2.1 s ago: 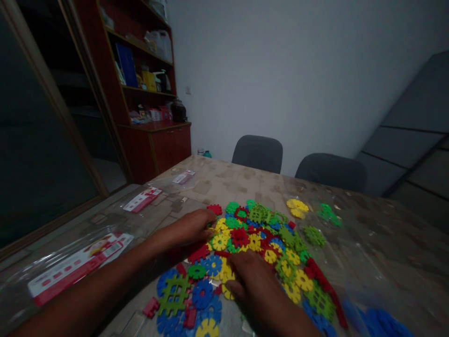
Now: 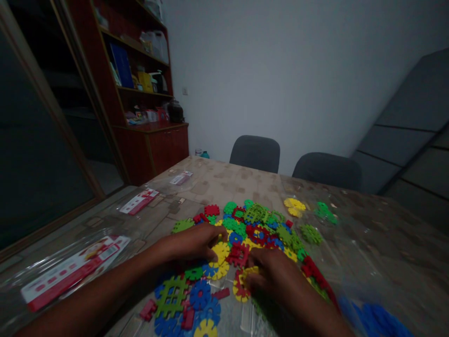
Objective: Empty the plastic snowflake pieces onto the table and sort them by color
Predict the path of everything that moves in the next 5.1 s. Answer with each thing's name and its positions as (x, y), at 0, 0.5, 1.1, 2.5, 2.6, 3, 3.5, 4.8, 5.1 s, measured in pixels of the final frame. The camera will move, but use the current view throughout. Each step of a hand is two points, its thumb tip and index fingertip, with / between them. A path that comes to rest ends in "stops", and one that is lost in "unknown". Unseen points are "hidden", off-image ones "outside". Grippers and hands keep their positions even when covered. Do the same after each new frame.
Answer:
yellow snowflake piece: (240, 286) (236, 279) (236, 271) (298, 207) (298, 207) (298, 207) (298, 207) hidden hidden
red solid square piece: hidden hidden hidden hidden hidden hidden (195, 253) (234, 244) (236, 238)
left hand: (214, 262)/(220, 248) (210, 263)/(212, 252) (219, 256)/(219, 249) (234, 251)/(234, 249) (234, 249)/(234, 249) (224, 242)/(226, 243) (192, 248)/(200, 239) (236, 235)/(241, 228) (240, 239)/(246, 227)
right hand: (255, 277)/(254, 277) (254, 286)/(253, 287) (241, 282)/(236, 275) (303, 193)/(306, 188) (301, 194)/(303, 190) (288, 257)/(280, 259) (276, 303)/(262, 281) (272, 247)/(265, 255) (262, 242)/(261, 238)

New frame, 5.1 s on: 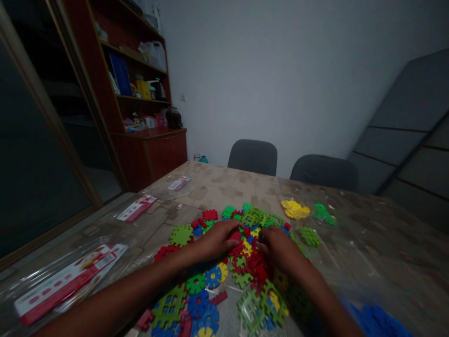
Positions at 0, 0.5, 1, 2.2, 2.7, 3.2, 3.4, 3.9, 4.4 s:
red solid square piece: (235, 242) (231, 244) (235, 244) (225, 246) (224, 250) (221, 251) (219, 253) (224, 244) (240, 261)
red toothed square piece: hidden hidden (259, 271) (254, 269) (255, 269) (246, 287) (245, 290) (245, 276) (252, 281)
left hand: (238, 243)/(245, 231) (233, 255)/(241, 233) (236, 251)/(244, 232) (228, 262)/(235, 243) (228, 265)/(236, 246) (223, 262)/(234, 247) (216, 264)/(236, 243) (218, 255)/(239, 228) (233, 278)/(253, 239)
right hand: (261, 245)/(260, 242) (265, 245)/(262, 243) (273, 282)/(267, 277) (259, 271)/(249, 271) (267, 269)/(252, 255) (257, 307)/(249, 266) (253, 317)/(247, 274) (257, 277)/(252, 274) (259, 257)/(253, 265)

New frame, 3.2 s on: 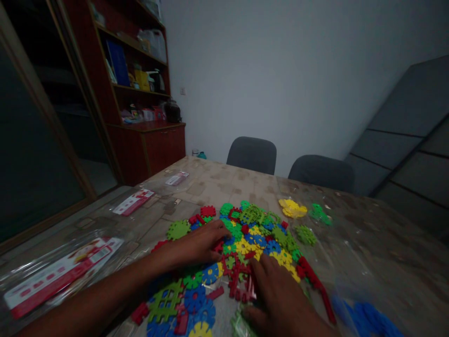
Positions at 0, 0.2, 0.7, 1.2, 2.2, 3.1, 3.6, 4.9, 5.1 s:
red solid square piece: (218, 247) (217, 249) (221, 241) (238, 258) (248, 261) (350, 229) (345, 237) (341, 239) (341, 239)
red toothed square piece: (242, 283) (241, 286) (241, 273) (248, 277) (249, 265) (351, 229) (345, 237) hidden hidden
green solid square piece: (178, 229) (178, 229) (178, 229) (178, 229) (178, 229) (178, 229) (178, 229) (183, 231) (195, 233)
left hand: (220, 258)/(232, 244) (213, 260)/(234, 240) (216, 252)/(238, 225) (230, 274)/(251, 236) (221, 262)/(236, 238) (222, 252)/(233, 236) (222, 252)/(232, 236) (173, 242)/(186, 223) (184, 246)/(198, 227)
right hand: (252, 303)/(245, 263) (249, 312)/(243, 270) (253, 273)/(249, 270) (256, 254)/(250, 262) (246, 278)/(245, 243) (344, 228)/(346, 235) (337, 236)/(339, 234) (299, 329)/(277, 292) unknown

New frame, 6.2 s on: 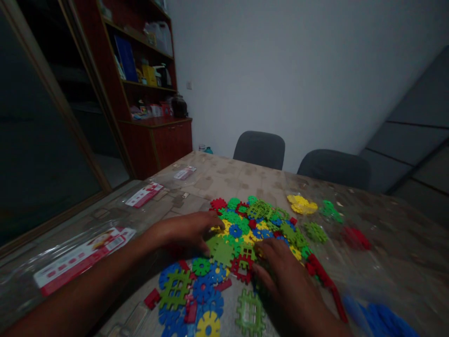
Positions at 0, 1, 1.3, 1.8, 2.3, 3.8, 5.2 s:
green solid square piece: (221, 250) (213, 250) (232, 253) (229, 253) (251, 247) (244, 271) (246, 286)
green lattice square piece: (250, 312) (250, 312) (250, 312) (250, 312) (250, 312) (244, 272) (246, 286)
left hand: (204, 254)/(223, 232) (206, 251)/(214, 241) (223, 243)/(226, 245) (220, 231)/(221, 232) (224, 252)/(224, 255) (237, 250)/(235, 253) (229, 266)/(227, 248)
right hand: (258, 266)/(253, 257) (270, 259)/(266, 237) (263, 265)/(258, 241) (234, 271)/(231, 246) (256, 264)/(250, 237) (253, 296)/(245, 240) (261, 311)/(245, 266)

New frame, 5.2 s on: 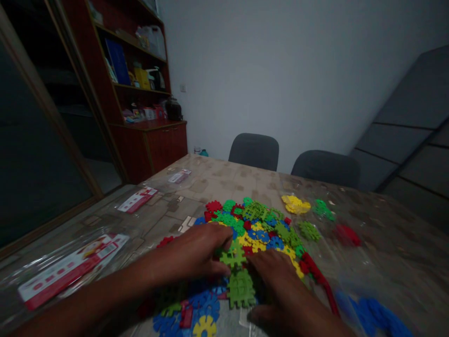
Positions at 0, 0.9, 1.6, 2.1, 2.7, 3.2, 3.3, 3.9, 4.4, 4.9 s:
green solid square piece: (241, 287) (236, 290) (323, 233) (309, 224) stops
green lattice square piece: (241, 288) (236, 291) (323, 233) (309, 224) stops
left hand: (224, 268)/(221, 251) (215, 267)/(216, 257) (214, 263)/(217, 255) (213, 263)/(217, 255) (214, 262)/(218, 255) (214, 262)/(217, 256) (214, 262)/(217, 255) (212, 261)/(215, 255) (190, 241)/(204, 221) (200, 252)/(204, 237)
right hand: (257, 312)/(241, 268) (235, 321)/(235, 277) (325, 242)/(323, 233) (316, 237)/(302, 216) (316, 236)/(302, 218) (319, 232)/(306, 215) (327, 229)/(315, 222) (324, 234)/(320, 243) (294, 335)/(266, 290) (268, 301)/(248, 271)

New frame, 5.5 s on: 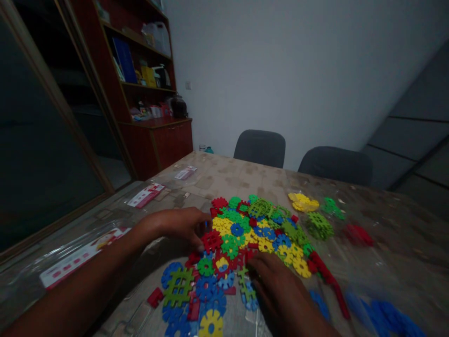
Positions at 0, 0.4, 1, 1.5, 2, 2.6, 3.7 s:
red lattice square piece: (196, 256) (200, 254) (234, 284) (239, 311) (239, 311) (239, 313) (247, 315)
left hand: (200, 252)/(208, 236) (208, 248)/(217, 237) (226, 308)/(247, 288) (210, 265)/(219, 254) (214, 274)/(222, 260) (201, 262)/(213, 246) unknown
right hand: (257, 279)/(244, 271) (271, 273)/(258, 275) (262, 274)/(252, 273) (259, 270)/(256, 273) (266, 263)/(263, 272) (251, 316)/(247, 298) (253, 326)/(240, 298)

